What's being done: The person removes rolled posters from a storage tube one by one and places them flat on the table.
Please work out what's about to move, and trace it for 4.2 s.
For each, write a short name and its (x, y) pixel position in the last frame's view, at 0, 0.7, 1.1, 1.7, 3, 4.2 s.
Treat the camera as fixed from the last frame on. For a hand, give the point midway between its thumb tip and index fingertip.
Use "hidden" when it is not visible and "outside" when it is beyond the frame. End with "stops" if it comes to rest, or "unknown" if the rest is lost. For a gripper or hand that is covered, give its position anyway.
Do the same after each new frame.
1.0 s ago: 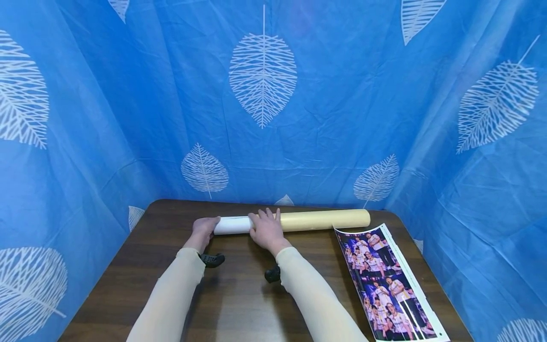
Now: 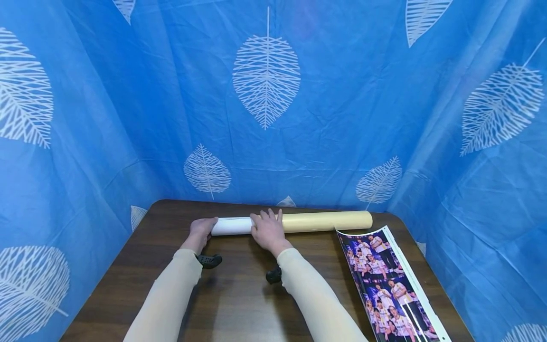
group photo poster with white back: (234, 226) (231, 226) (230, 226) (229, 226) (224, 226) (220, 227)
left hand: (214, 222) (210, 222) (209, 221) (204, 222) (194, 224) (186, 225)

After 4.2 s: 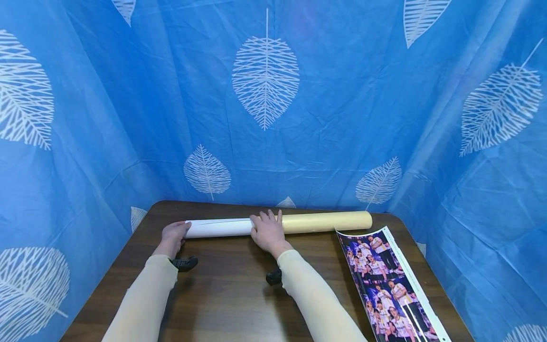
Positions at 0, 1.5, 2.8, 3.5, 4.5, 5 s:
left hand: (186, 225) (179, 226) (174, 226) (171, 226) (167, 225) (165, 225)

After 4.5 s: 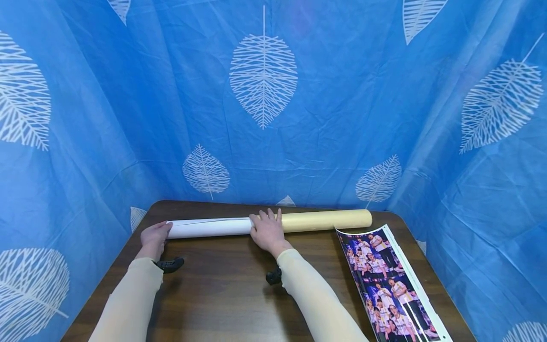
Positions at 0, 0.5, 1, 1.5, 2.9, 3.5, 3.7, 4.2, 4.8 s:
group photo poster with white back: (210, 228) (209, 227) (207, 228) (205, 228) (203, 229) (199, 229) (195, 223) (194, 213) (221, 215)
left hand: (166, 225) (164, 225) (162, 225) (160, 225) (150, 226) (147, 226) (143, 225) (140, 220) (169, 201)
right hand: (252, 222) (252, 221) (252, 221) (252, 221) (252, 222) (252, 222) (252, 221) (255, 217) (280, 199)

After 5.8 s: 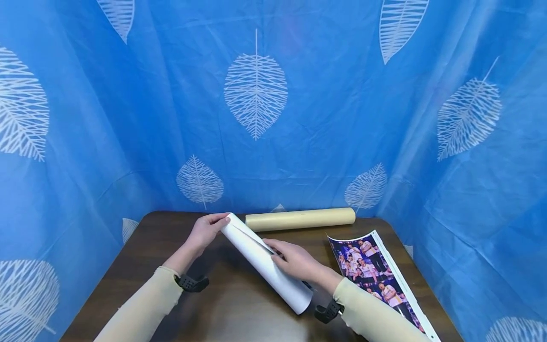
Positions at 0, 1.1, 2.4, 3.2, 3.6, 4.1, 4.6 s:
group photo poster with white back: (265, 261) (276, 274) (278, 285) stops
left hand: (230, 217) (236, 231) (263, 283) (255, 276) (252, 271) (251, 266) (250, 265)
right hand: (269, 248) (294, 260) (307, 277) (307, 282) (307, 278) (303, 266) unknown

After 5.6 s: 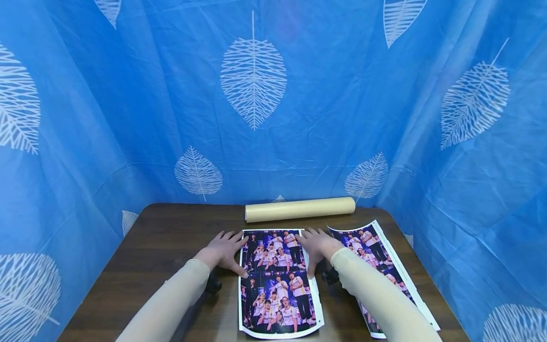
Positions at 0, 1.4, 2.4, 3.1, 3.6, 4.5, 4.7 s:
right hand: (302, 257) (307, 255) (306, 284) (308, 300) unknown

